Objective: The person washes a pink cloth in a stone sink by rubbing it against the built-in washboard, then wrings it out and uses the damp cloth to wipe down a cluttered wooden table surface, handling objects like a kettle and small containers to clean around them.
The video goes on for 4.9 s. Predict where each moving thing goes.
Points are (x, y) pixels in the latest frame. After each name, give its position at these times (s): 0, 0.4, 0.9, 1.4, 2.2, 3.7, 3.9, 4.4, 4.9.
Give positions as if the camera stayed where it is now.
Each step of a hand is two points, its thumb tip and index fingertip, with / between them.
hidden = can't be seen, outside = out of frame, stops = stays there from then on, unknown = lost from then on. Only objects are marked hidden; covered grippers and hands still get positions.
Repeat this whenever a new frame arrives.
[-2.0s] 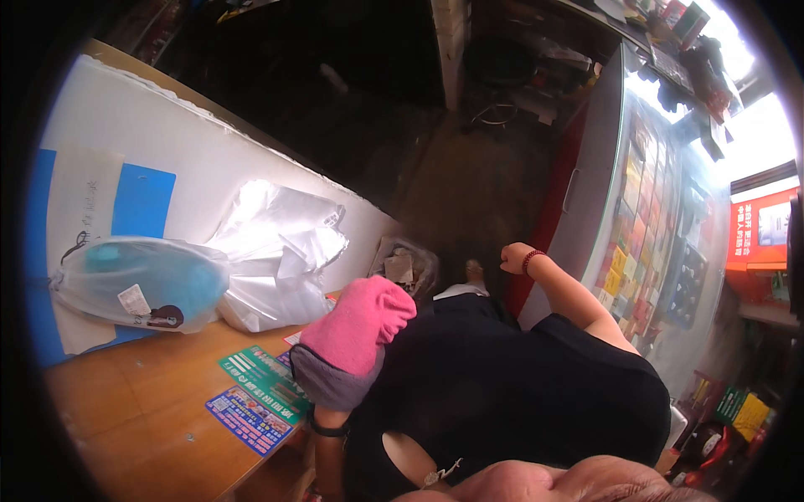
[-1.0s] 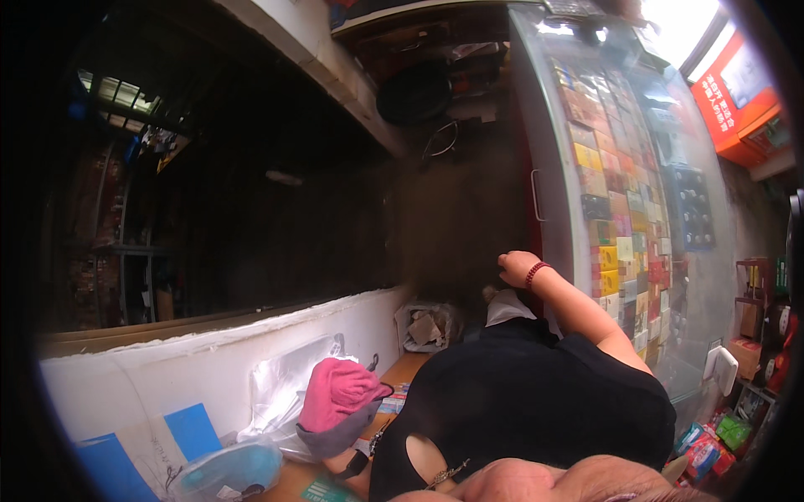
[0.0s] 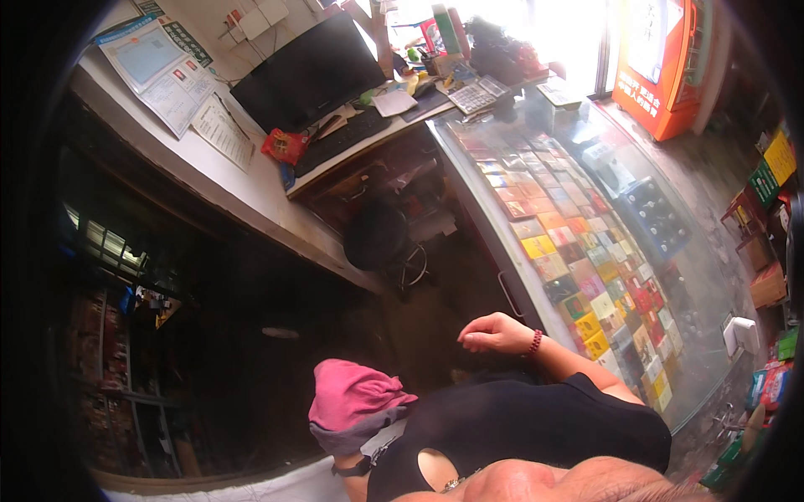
pink and grey cloth: (356, 402) (359, 341) (311, 267) (324, 284) (249, 308) (183, 391) (172, 385) (158, 351) (170, 321)
left hand: (397, 404)/(374, 370) (373, 342)/(352, 307) (324, 274)/(332, 272) (242, 233)/(253, 219) (238, 310)/(241, 306) (184, 380)/(182, 377) (172, 376)/(170, 372) (161, 348)/(159, 343) (172, 324)/(173, 318)
right hand: (467, 337)/(461, 340) (327, 338)/(320, 345) (313, 280)/(305, 287) (308, 285)/(304, 297) (242, 318)/(238, 325) (179, 373)/(180, 380) (189, 353)/(192, 357) (179, 333)/(183, 335) (202, 283)/(204, 282)

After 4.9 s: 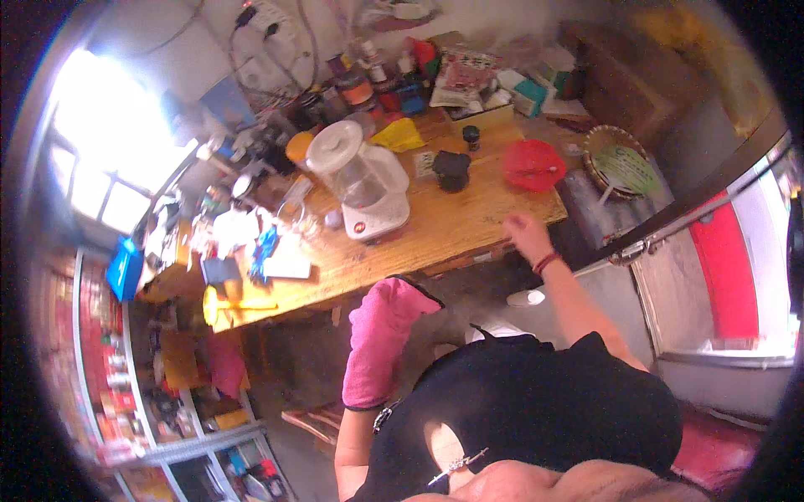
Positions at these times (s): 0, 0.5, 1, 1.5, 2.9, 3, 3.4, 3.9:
pink and grey cloth: (381, 339) (401, 267) (405, 257) (410, 254) (404, 261) (405, 262) (404, 263) (402, 256)
red plastic bag: (534, 166) (535, 177) (571, 151) (575, 154) (561, 133) stops
small dark round jar: (471, 136) (471, 136) (471, 136) (471, 136) (498, 133) (500, 134) (496, 127) (496, 127)
black squarish container: (451, 171) (451, 171) (451, 171) (451, 171) (451, 171) (451, 171) (453, 168) (471, 153)
left hand: (400, 347)/(399, 328) (422, 268)/(426, 253) (423, 259)/(427, 249) (427, 257)/(429, 248) (423, 258)/(419, 255) (423, 259)/(419, 256) (422, 258)/(417, 258) (422, 245)/(417, 246)
right hand: (506, 224)/(505, 221) (558, 179)/(566, 183) (590, 168)/(590, 174) (582, 174)/(584, 184) (493, 142)/(501, 125) (495, 143)/(504, 124) (462, 187)/(461, 149) (479, 169)/(481, 138)

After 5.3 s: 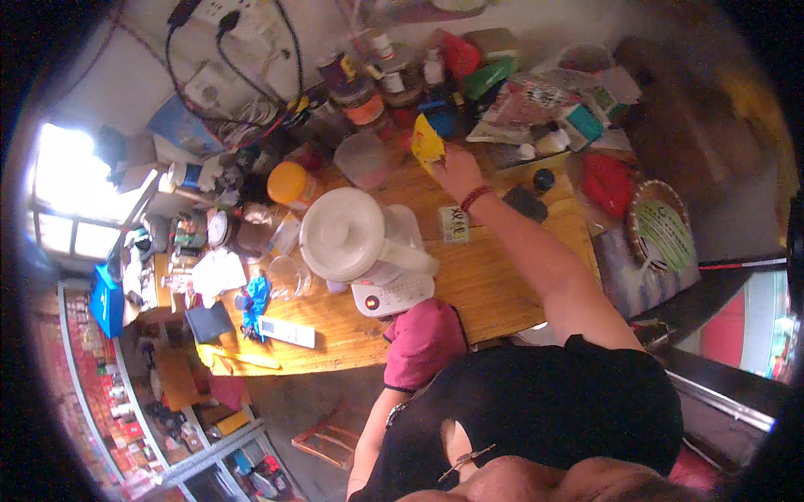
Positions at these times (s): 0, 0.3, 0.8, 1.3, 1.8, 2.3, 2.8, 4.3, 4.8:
pink and grey cloth: hidden hidden (424, 344) (423, 344) (447, 343) (475, 293) (461, 285) (448, 206) (446, 221)
yellow plastic bag: (427, 143) (490, 144) (530, 114) (530, 128) stops
small clear box with label: (455, 223) (455, 223) (455, 223) (455, 223) (453, 216) (539, 260) stops
right hand: (430, 161)/(435, 151) (494, 155)/(487, 148) (516, 123)/(526, 116) (512, 216)/(516, 200) (449, 245)/(445, 219) (537, 295)/(536, 273) (471, 280)/(464, 254) (443, 219)/(445, 191) (442, 228)/(439, 202)

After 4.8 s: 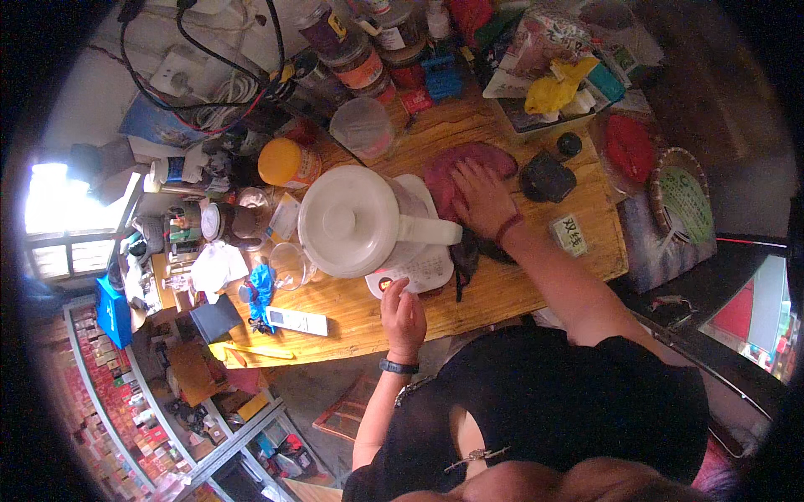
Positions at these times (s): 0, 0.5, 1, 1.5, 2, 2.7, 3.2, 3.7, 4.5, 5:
pink and grey cloth: (465, 188) (470, 192) (485, 228) (484, 244) (507, 263) (507, 263) (507, 263) (466, 173) (472, 154) (473, 195)
black squarish container: (546, 177) (546, 177) (546, 177) (546, 177) (543, 176) (357, 95) (344, 110) stops
left hand: (414, 297)/(412, 294) (403, 307)/(400, 310) (409, 309)/(379, 303) (409, 308)/(380, 299) stops
right hand: (460, 195)/(455, 166) (462, 199)/(463, 167) (475, 232)/(477, 197) (477, 257)/(476, 224) (541, 193)/(557, 162) (364, 118)/(357, 86) (392, 143)/(393, 113) (459, 175)/(466, 145) (462, 174)/(471, 142) (473, 217)/(473, 194)

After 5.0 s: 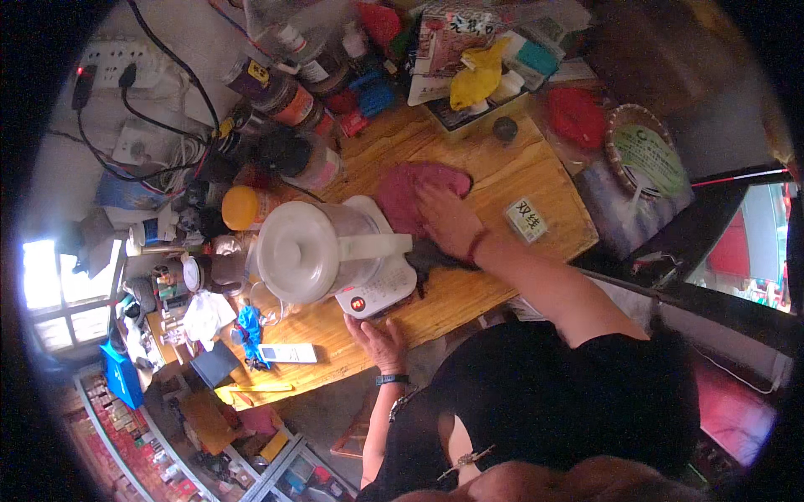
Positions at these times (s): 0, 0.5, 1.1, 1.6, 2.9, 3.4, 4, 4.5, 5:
pink and grey cloth: (421, 201) (494, 268) (529, 261) (543, 226) (496, 162) (530, 219) (507, 245) (521, 245) (452, 228)
small dark round jar: (505, 129) (505, 129) (505, 129) (507, 131) (427, 171) (505, 134) (529, 117) (527, 112) (522, 117)
small clear box with label: (526, 220) (526, 220) (534, 197) (519, 160) (454, 188) (522, 159) (538, 147) (532, 145) (523, 150)
left hand: (385, 320)/(359, 315) (501, 276)/(497, 255) (540, 209)/(523, 177) (520, 173)/(515, 142) (470, 198)/(439, 171) (525, 176)/(512, 141) (541, 160)/(537, 128) (534, 154)/(529, 120) (389, 311)/(378, 309)
right hand: (429, 221)/(424, 200) (488, 290)/(480, 267) (528, 278)/(525, 259) (539, 236)/(545, 210) (499, 157)/(512, 133) (527, 224)/(544, 188) (499, 269)/(503, 235) (525, 263)/(534, 224) (449, 237)/(443, 206)

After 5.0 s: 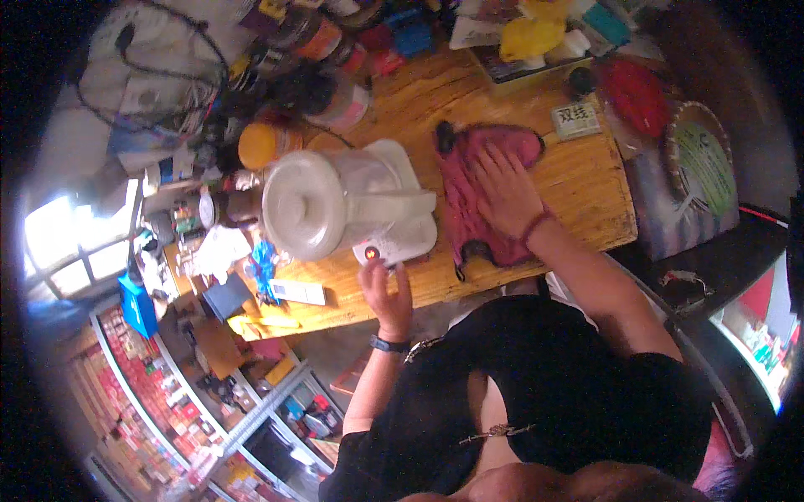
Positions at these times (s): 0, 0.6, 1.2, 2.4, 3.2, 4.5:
pink and grey cloth: (484, 188) (474, 188) (460, 198) (403, 305) (411, 274) (407, 282)
glass electric kettle with white base: (347, 205) (350, 197) (367, 174) (372, 166) stops
small lavender earbud case: hidden (331, 236) (331, 236) (331, 236) hidden (307, 330)
small thin reddish tool: hidden (424, 241) (424, 241) (424, 241) (424, 241) (361, 271)
left hand: (403, 265)/(392, 261) (382, 234)/(363, 225) (379, 219)/(374, 203) (399, 297)/(403, 281) (356, 255)/(357, 253) (319, 300)/(320, 294)
right hand: (479, 195)/(478, 161) (463, 189)/(458, 174) (466, 206)/(457, 190) (421, 313)/(403, 271) (440, 278)/(444, 256) (337, 305)/(333, 298)

